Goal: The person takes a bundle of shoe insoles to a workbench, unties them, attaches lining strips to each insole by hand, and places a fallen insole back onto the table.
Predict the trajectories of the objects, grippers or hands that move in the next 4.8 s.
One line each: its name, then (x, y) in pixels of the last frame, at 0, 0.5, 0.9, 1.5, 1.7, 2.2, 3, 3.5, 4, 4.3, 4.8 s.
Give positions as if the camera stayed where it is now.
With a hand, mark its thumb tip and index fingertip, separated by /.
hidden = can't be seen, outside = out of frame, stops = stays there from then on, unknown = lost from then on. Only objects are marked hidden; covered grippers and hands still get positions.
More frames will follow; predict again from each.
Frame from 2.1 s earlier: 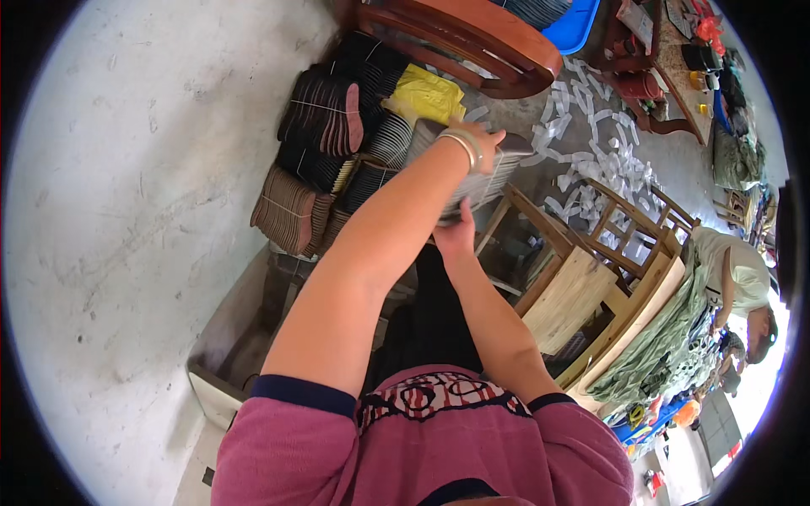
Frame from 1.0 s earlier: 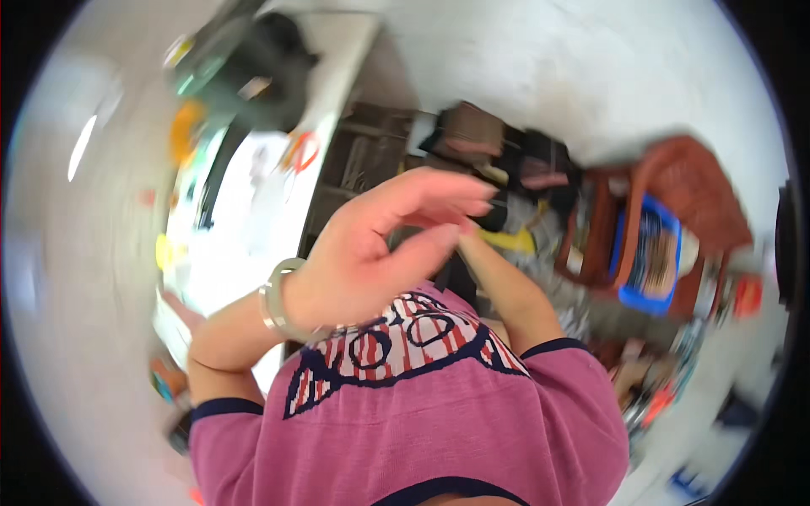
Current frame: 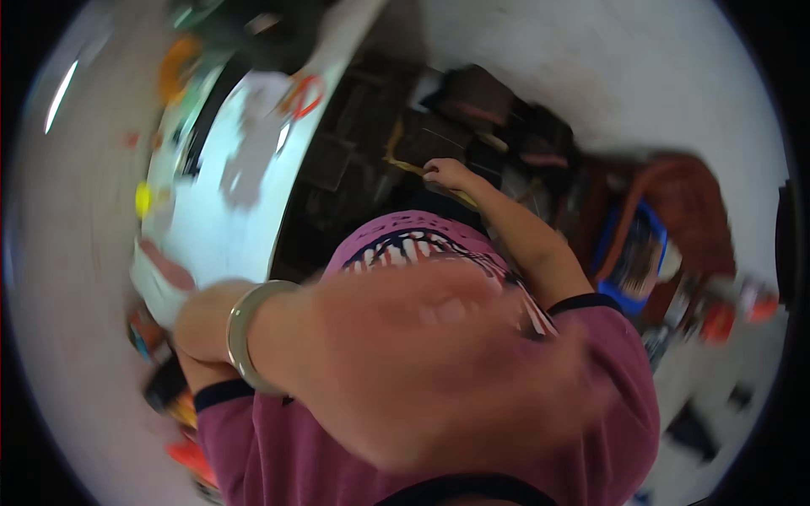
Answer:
left hand: (518, 333)/(562, 299) (469, 189)/(483, 183) (501, 208)/(509, 204) (408, 209)/(402, 207) (460, 164)/(457, 161) (481, 158)/(475, 156) (562, 189)/(559, 184) (561, 172)/(558, 172) (532, 272)/(531, 271) (443, 303)/(441, 303) (329, 330)/(326, 329)
right hand: (429, 180)/(431, 171) (498, 284)/(499, 286) (499, 289)/(500, 288) (566, 280)/(565, 280) (568, 283)/(567, 282) (565, 289)/(561, 287) (522, 303)/(523, 301) (478, 308)/(472, 309) (404, 278)/(403, 280) (334, 289)/(331, 291) (275, 254)/(271, 254)

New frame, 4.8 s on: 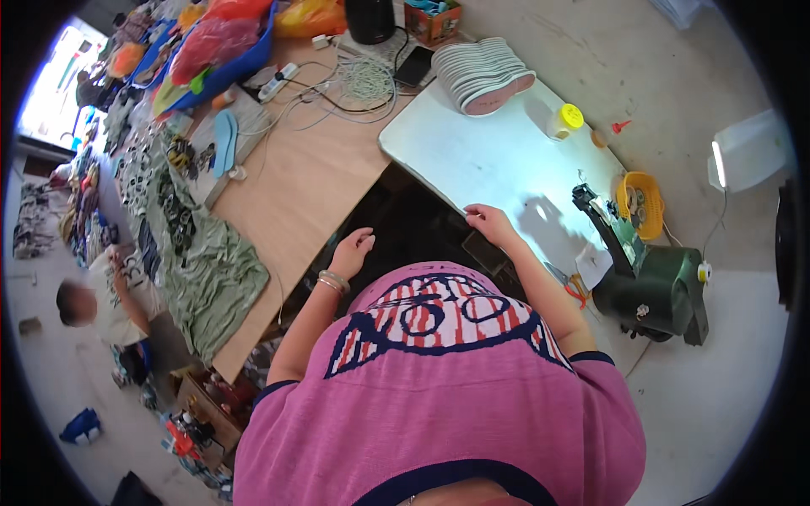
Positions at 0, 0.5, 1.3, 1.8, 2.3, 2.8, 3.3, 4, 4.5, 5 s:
stack of pink insoles with white edging: (482, 76) (482, 76) (483, 78) (483, 146) (479, 160) (486, 152) (486, 135) (478, 158) (427, 191) (513, 183)
second stack of pink insoles with white edging: hidden hidden hidden hidden hidden (509, 199) (511, 220) (532, 194) (534, 195) (542, 204)
thin white tying string: hidden (484, 73) (496, 72) (494, 141) (494, 145) (501, 154) (494, 126) (499, 142) (556, 222) hidden
left hand: (373, 240)/(370, 231) (396, 112)/(391, 95) (484, 64)/(472, 52) (480, 131)/(468, 119) (469, 150)/(450, 131) (468, 197)/(473, 158) (463, 160)/(458, 113) (470, 156)/(471, 139) (408, 168)/(432, 166) (503, 182)/(498, 166)
right hand: (468, 219)/(465, 210) (503, 135)/(509, 132) (575, 148)/(588, 159) (518, 174)/(506, 175) (525, 190)/(502, 181) (542, 209)/(518, 200) (535, 226)/(523, 218) (513, 183)/(532, 172) (562, 229)/(556, 230) (531, 224)/(548, 219)

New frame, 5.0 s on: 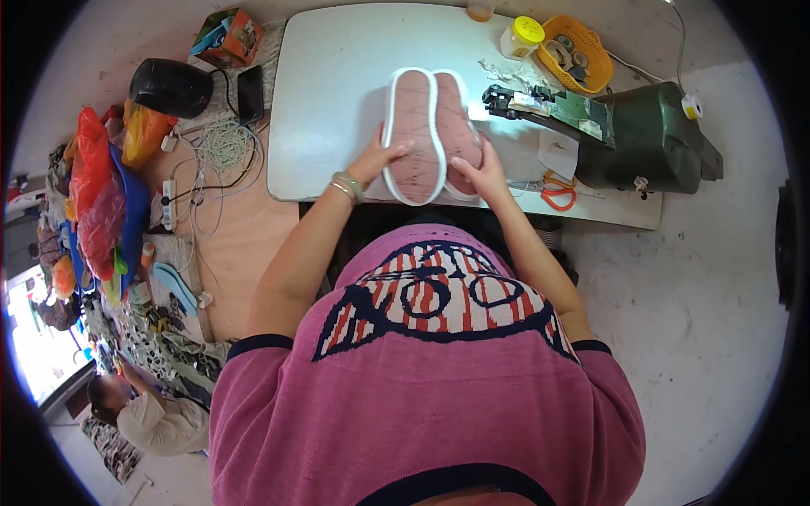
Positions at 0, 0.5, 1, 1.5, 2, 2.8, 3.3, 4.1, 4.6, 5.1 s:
stack of pink insoles with white edging: (413, 135) (404, 153) (397, 150) (385, 153) (395, 143) (394, 163) stops
second stack of pink insoles with white edging: (457, 134) (433, 160) (437, 166) (422, 155) (427, 148) (451, 161) stops
pink insole with white edging: hidden hidden hidden hidden hidden (353, 196) (400, 136) (492, 98) (466, 81) (458, 116)
left hand: (401, 143)/(389, 124) (384, 152)/(379, 135) (391, 148)/(383, 125) (399, 155)/(378, 129) (416, 155)/(389, 118) (381, 164)/(404, 148) (416, 144)/(426, 135) (485, 77)/(486, 84) (489, 86)/(490, 81) (480, 96)/(475, 87)
right hand: (462, 159)/(478, 135) (407, 200)/(415, 150) (391, 198)/(383, 158) (418, 200)/(411, 161) (412, 197)/(411, 158) (404, 207)/(397, 163) (423, 163)/(434, 127) (503, 152)/(491, 151) (492, 115)/(476, 125) (504, 114)/(490, 128)

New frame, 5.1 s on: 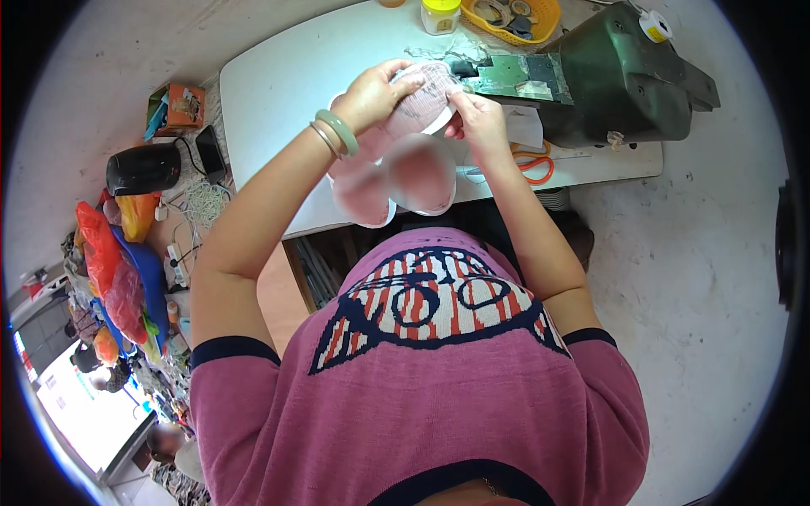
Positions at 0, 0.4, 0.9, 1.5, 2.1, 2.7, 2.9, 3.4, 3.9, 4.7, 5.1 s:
pink insole with white edging: (399, 111) (432, 132) (431, 93) (382, 73) (433, 149) (412, 94) (346, 103) (283, 157) (296, 141) stops
pink insole with white edging: hidden hidden hidden hidden hidden hidden hidden hidden (384, 140) (434, 92) (415, 82)
left hand: (421, 83)/(417, 74) (428, 77)/(406, 65) (399, 41)/(381, 47) (422, 71)/(423, 62) (431, 84)/(411, 62) (415, 41)/(385, 28) (404, 78)/(364, 48) (328, 121)/(290, 91) (389, 151)/(399, 139) (424, 71)/(430, 72) (419, 43)/(399, 25)
right hand: (450, 93)/(441, 111) (432, 204)/(412, 203) (460, 153)/(445, 172) (439, 95)/(420, 111) (449, 179)/(437, 167) (446, 125)/(440, 115) (396, 162)/(403, 142) (418, 187)/(415, 151) (407, 182)/(409, 135) (467, 115)/(471, 96) (433, 118)/(420, 129)

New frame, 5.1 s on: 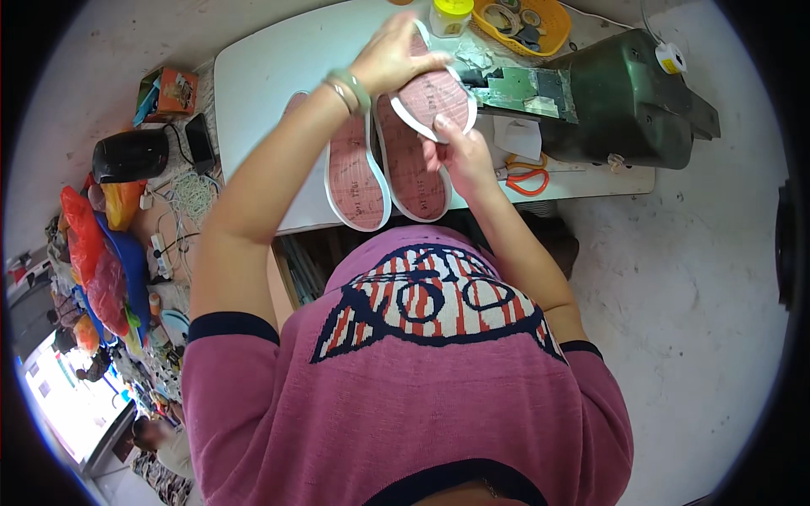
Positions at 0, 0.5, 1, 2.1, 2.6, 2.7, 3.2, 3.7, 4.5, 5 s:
pink insole with white edging: (424, 82) (404, 104) (451, 146) (404, 75) (428, 163) (460, 167) (463, 117) (353, 131) (305, 148) (305, 148)
pink insole with white edging: hidden hidden hidden hidden hidden hidden hidden hidden (400, 131) (441, 93)
left hand: (432, 43)/(413, 23) (430, 81)/(430, 74) (439, 86)/(422, 68) (436, 72)/(434, 62) (435, 85)/(427, 68) (439, 88)/(424, 68) (435, 51)/(409, 37) (387, 107)/(333, 60) (408, 145)/(416, 138) (439, 71)/(440, 74)
right hand: (440, 121)/(425, 131) (452, 92)/(441, 112) (427, 204)/(411, 196) (443, 95)/(424, 110) (452, 130)/(437, 141) (446, 166)/(435, 166) (472, 130)/(460, 123) (398, 187)/(401, 153) (411, 161)/(407, 135) (468, 117)/(473, 100)

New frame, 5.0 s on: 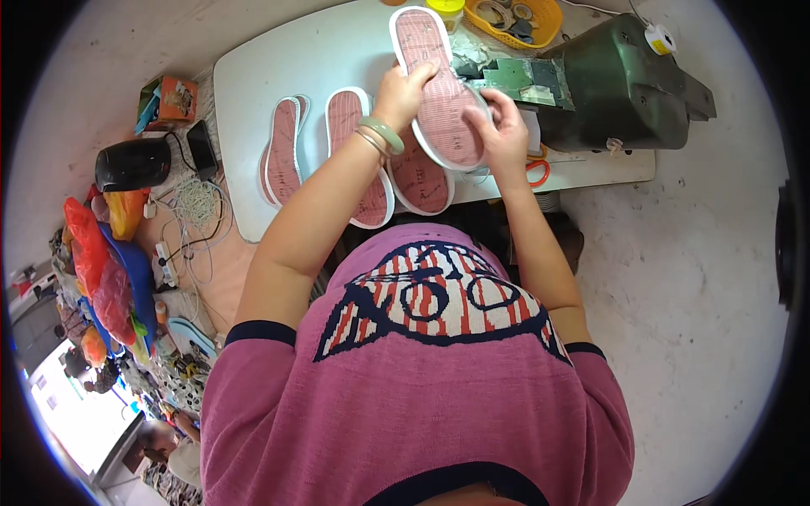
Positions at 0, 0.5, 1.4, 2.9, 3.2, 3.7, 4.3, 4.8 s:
pink insole with white edging: (437, 91) (417, 80) (439, 138) (391, 130) (440, 149) (443, 102) (281, 159) (281, 159)
pink insole with white edging: hidden hidden hidden hidden hidden hidden (400, 143) (397, 124)
left hand: (433, 69)/(435, 71) (439, 57)/(436, 36) (439, 86)/(421, 68) (430, 82)/(422, 67) (438, 84)/(415, 63) (426, 42)/(400, 39) (357, 131)/(351, 129) (401, 122)/(409, 112)
right hand: (466, 114)/(470, 96) (440, 104)/(425, 121) (431, 197)/(414, 196) (455, 95)/(440, 111) (449, 168)/(437, 162) (468, 121)/(456, 112) (404, 202)/(409, 156) (410, 153)/(415, 122)

